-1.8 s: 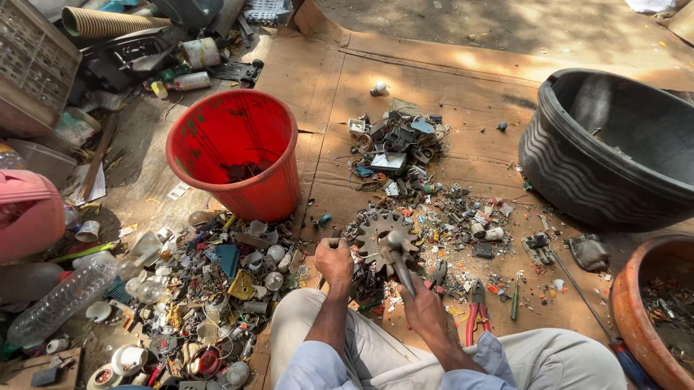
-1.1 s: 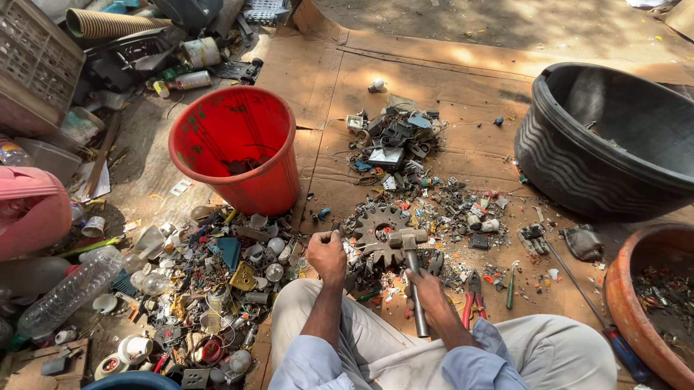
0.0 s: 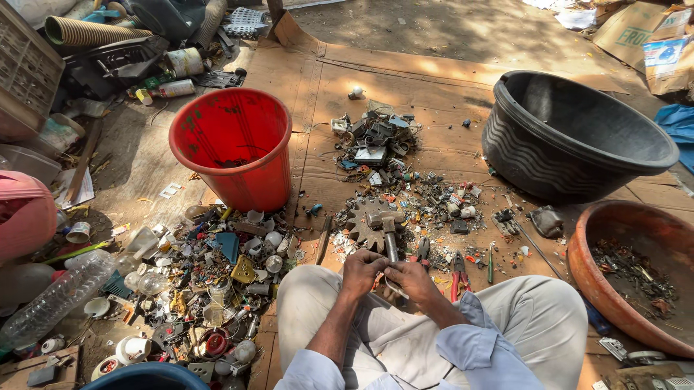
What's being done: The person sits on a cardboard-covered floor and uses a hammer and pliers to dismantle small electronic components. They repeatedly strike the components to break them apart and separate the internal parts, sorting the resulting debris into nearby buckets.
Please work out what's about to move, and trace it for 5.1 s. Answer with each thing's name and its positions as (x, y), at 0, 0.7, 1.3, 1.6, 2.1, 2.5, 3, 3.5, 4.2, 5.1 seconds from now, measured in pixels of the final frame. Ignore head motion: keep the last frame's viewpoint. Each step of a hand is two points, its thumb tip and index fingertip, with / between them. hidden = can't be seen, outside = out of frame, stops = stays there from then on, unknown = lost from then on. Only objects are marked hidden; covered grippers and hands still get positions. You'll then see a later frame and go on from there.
small electronic component with wires: (383, 271) (372, 250) (374, 252) (348, 238) (374, 228) (399, 250) (398, 252) (389, 252) (393, 247) (389, 252)
left hand: (386, 261)/(383, 261) (358, 248)/(368, 246) (359, 247)/(362, 245) (339, 233)/(340, 231) (379, 224)/(378, 224) (407, 252)/(410, 254) (399, 259)/(390, 256) (395, 255)/(389, 260) (393, 252)/(397, 253) (390, 258)/(387, 256)
right hand: (386, 271)/(381, 270) (381, 237)/(379, 238) (401, 249)/(393, 248) (447, 235)/(440, 236) (431, 225)/(422, 229) (421, 230)/(412, 231) (401, 247)/(397, 245) (390, 246)/(385, 246) (402, 234)/(396, 236) (403, 234)/(398, 236)

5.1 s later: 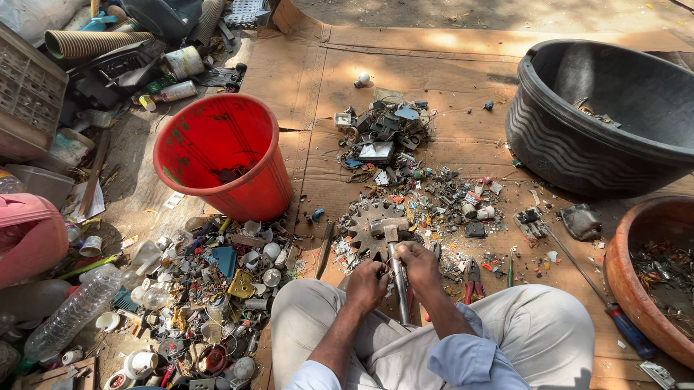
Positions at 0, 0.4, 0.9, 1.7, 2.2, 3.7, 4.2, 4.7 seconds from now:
metal-handled hammer: (396, 263) (396, 263) (396, 263) (396, 263) (396, 263) (376, 242) (378, 245) (397, 258)
small electronic component with wires: (385, 268) (387, 268) (315, 247) (387, 263) (332, 252) (358, 260) (360, 262) (379, 268)
left hand: (386, 274)/(383, 271) (386, 272)/(386, 275) (310, 243)/(307, 242) (380, 266)/(380, 260) (338, 244)/(345, 252) (361, 267)/(361, 268) (362, 264)/(360, 265) (378, 263)/(383, 269)
right hand: (400, 248)/(395, 249) (403, 247)/(398, 248) (429, 243)/(423, 243) (405, 247)/(401, 247) (421, 249)/(416, 249) (377, 258)/(387, 235) (384, 263)/(390, 245) (399, 247)/(404, 240)

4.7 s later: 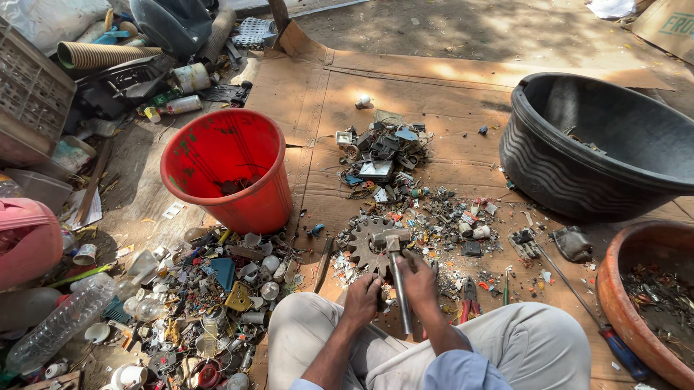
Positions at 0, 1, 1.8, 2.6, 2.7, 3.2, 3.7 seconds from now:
right hand: (399, 262)/(403, 255) (406, 255)/(402, 252) (390, 272)/(388, 277) (392, 270)/(388, 264) (389, 271)/(387, 265) (396, 264)/(393, 264) (413, 257)/(411, 255)

